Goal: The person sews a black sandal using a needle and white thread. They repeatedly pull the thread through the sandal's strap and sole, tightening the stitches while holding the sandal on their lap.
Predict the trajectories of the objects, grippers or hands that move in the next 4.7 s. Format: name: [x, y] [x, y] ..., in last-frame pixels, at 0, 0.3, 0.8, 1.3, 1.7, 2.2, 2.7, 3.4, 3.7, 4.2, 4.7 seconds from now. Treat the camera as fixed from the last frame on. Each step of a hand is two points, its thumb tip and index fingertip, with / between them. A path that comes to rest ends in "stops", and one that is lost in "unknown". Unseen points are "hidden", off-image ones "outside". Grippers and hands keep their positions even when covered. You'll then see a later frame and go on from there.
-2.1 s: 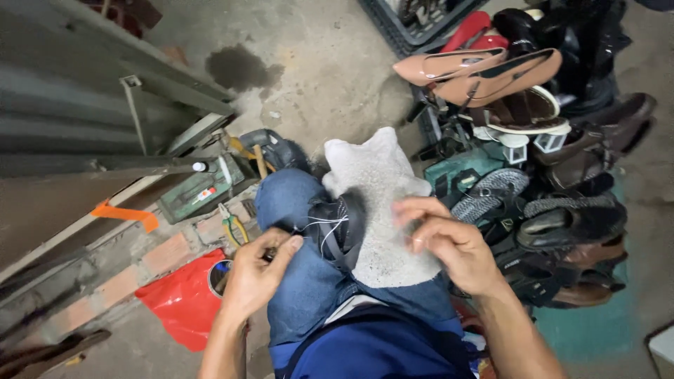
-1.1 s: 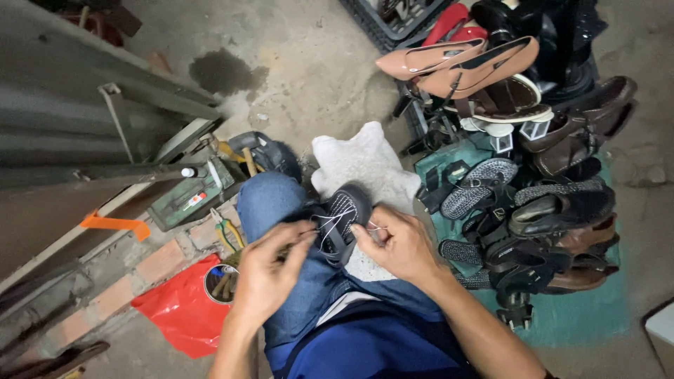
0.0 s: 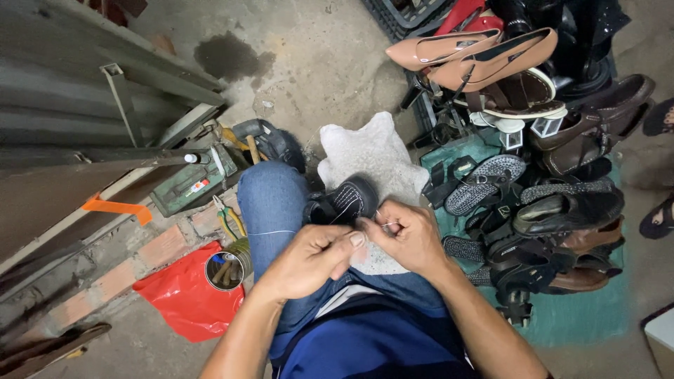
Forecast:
black sandal: [344, 205] [350, 211] [348, 203] [345, 217] [354, 207] [359, 208] [360, 208] [347, 206] [313, 243] [412, 246] [448, 227]
sewing needle (awl): [342, 237] [327, 209] [345, 225] [161, 294] hidden hidden hidden [346, 244] [328, 237] [297, 226] [267, 210]
white thread: [339, 216] [344, 203] [355, 213] [265, 245] [266, 236] [272, 231] [269, 229] [273, 233] [311, 191] [304, 218] [301, 212]
left hand: [357, 235]/[344, 269] [324, 197]/[315, 210] [353, 232]/[357, 228] [167, 297]/[172, 306] [335, 225]/[333, 193] [336, 219]/[346, 213] [338, 215]/[347, 209] [349, 243]/[343, 244] [275, 241]/[266, 246] [315, 230]/[315, 227] [262, 239]/[262, 226]
right hand: [363, 220]/[382, 227] [364, 220]/[384, 227] [366, 219]/[382, 225] [426, 175]/[429, 162] [373, 205]/[366, 191] [396, 183]/[389, 180] [355, 231]/[369, 206] [360, 219]/[369, 194] [362, 244]/[352, 216] [434, 258]/[432, 218] [489, 229]/[486, 211]

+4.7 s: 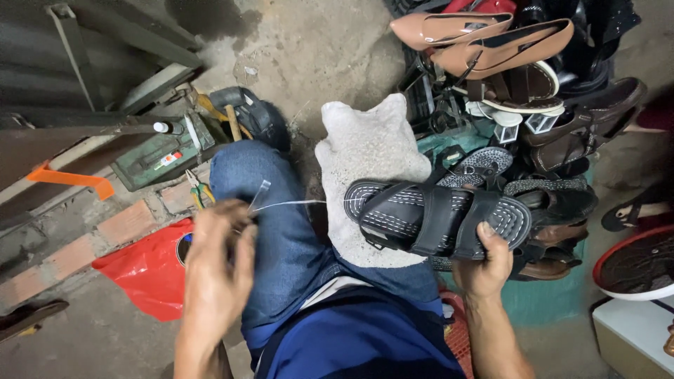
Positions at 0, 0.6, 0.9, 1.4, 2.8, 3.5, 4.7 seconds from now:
black sandal: [437, 219] [439, 225] [442, 226] [442, 226] [314, 282] [319, 266] [329, 254]
white thread: [295, 202] [279, 204] [279, 204] [279, 204] [288, 199] hidden hidden
left hand: [250, 231]/[250, 216] [327, 239]/[343, 217] [331, 238]/[348, 215] [333, 242]/[351, 216] [297, 235]/[321, 231] [331, 206]/[325, 215] [307, 213]/[307, 215]
right hand: [486, 229]/[484, 209] [483, 233]/[476, 194] [484, 230]/[477, 192] [484, 233]/[476, 195] [392, 330]/[383, 271] [377, 235]/[366, 230] [362, 214]/[332, 187]

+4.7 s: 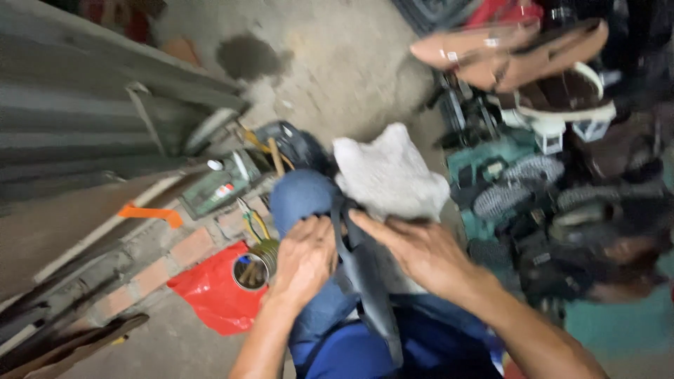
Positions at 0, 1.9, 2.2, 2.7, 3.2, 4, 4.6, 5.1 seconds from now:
black sandal: [364, 274] [368, 215] [398, 241] [404, 227] [404, 231] [398, 229] [402, 233] [366, 251]
sewing needle (awl): hidden hidden [338, 234] [307, 251] [349, 212] [338, 230] [312, 243] [232, 283]
white thread: hidden [292, 237] [300, 234] [313, 230] [349, 206] [335, 219] [321, 230] [275, 252]
left hand: [336, 238]/[336, 239] [350, 233]/[336, 238] [346, 231]/[330, 234] [315, 253]/[316, 248] [326, 217]/[339, 221] [333, 228]/[326, 237] [331, 241]/[329, 242] [236, 282]/[238, 280]
right hand: [386, 238]/[355, 215] [419, 244]/[421, 225] [450, 267]/[446, 243] [467, 233]/[461, 264] [466, 238]/[472, 268] [455, 234]/[463, 264] [456, 245]/[461, 272] outside/[635, 161]

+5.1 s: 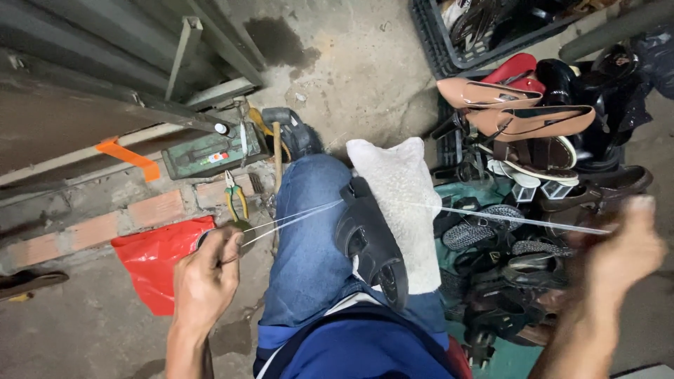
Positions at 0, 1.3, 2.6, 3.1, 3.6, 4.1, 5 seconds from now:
black sandal: [371, 242] [451, 241] [458, 246] [395, 260] [358, 274] [363, 276] [368, 268]
sewing needle (awl): [230, 242] [338, 243] hidden hidden hidden hidden hidden
white thread: [295, 218] [325, 216] [325, 216] [325, 216] [420, 202] [422, 216] [403, 223]
left hand: [234, 242]/[235, 241] [326, 277]/[333, 248] [375, 229]/[397, 219] [358, 219]/[350, 232] [342, 228]/[330, 240] [344, 227]/[335, 243] [357, 224]/[340, 238]
right hand: [640, 199]/[603, 217] [473, 256]/[456, 250] [460, 245]/[457, 214] [398, 302]/[415, 236] [411, 239]/[419, 216] [470, 217]/[490, 198] [394, 241]/[381, 231]

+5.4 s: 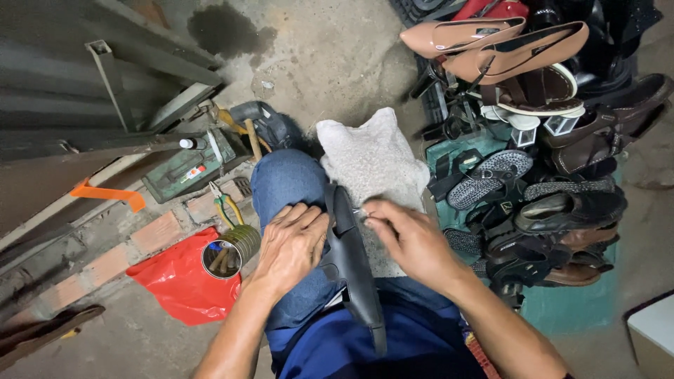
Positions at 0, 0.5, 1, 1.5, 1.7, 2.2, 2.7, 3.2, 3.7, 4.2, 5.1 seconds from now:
black sandal: [353, 263] [352, 262] [351, 251] [352, 250] [354, 250] [378, 233] [390, 223] [359, 218] [340, 232] [420, 207] [433, 209]
sewing needle (awl): hidden hidden [289, 239] [311, 227] [306, 235] [327, 214] [343, 197] [176, 298] [143, 286] hidden hidden
white thread: [359, 212] [332, 216] [306, 219] [378, 244] [323, 210] [325, 206] [259, 239] [259, 229] [230, 237] [284, 214] [284, 214]
left hand: [326, 225]/[320, 236] [326, 231]/[316, 241] [299, 246]/[281, 256] [322, 226]/[321, 214] [318, 232]/[325, 224] [323, 209]/[311, 225] [337, 204]/[332, 205] [191, 293]/[192, 287] [152, 285]/[148, 278] [298, 269]/[304, 244] [341, 237]/[358, 221]
right hand: [375, 220]/[362, 209] [374, 231]/[342, 206] [383, 231]/[372, 231] [426, 319]/[418, 297] [361, 334]/[369, 247] [411, 266]/[403, 227] [434, 253]/[441, 272] [384, 260]/[394, 250] [463, 234]/[476, 231] [434, 232]/[436, 213] [458, 230]/[453, 211]

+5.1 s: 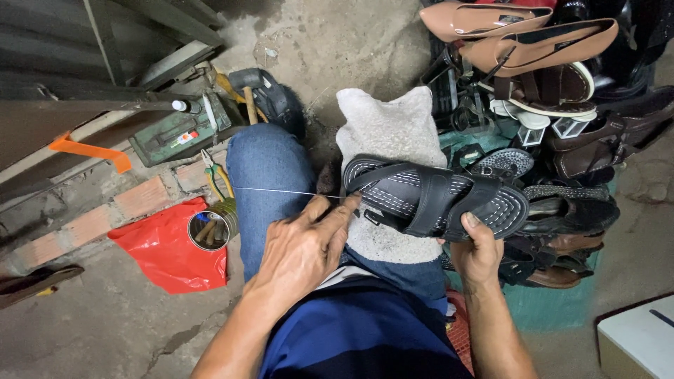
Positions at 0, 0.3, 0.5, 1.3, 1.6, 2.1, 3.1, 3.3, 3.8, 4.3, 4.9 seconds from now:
black sandal: [435, 200] [436, 199] [432, 216] [336, 252] [334, 254] [341, 252] [340, 241] [355, 236] [356, 232] [373, 217] [383, 208]
sewing needle (awl): hidden hidden hidden hidden hidden hidden [286, 217] [301, 213] [308, 205] [332, 212] [328, 179]
white thread: [290, 192] [290, 192] [290, 192] [346, 195] [365, 196] [369, 203] [352, 198] [292, 182] [394, 234] [272, 183] [255, 186]
left hand: [342, 220]/[360, 205] [343, 218]/[359, 206] [339, 217]/[361, 195] [300, 210]/[300, 222] [303, 216]/[300, 228] [321, 207]/[311, 224] [290, 228]/[248, 239] [301, 223]/[283, 233] [316, 209]/[319, 194] [328, 212]/[318, 215] [334, 183]/[335, 180]
right hand: [459, 224]/[456, 204] [469, 223]/[469, 197] [448, 251]/[451, 194] [392, 292]/[384, 227] [373, 206]/[380, 186] [387, 223]/[375, 215] [373, 214]/[369, 186] [391, 231]/[379, 223] [444, 286]/[444, 264] [407, 268]/[400, 228] [430, 242]/[423, 248]

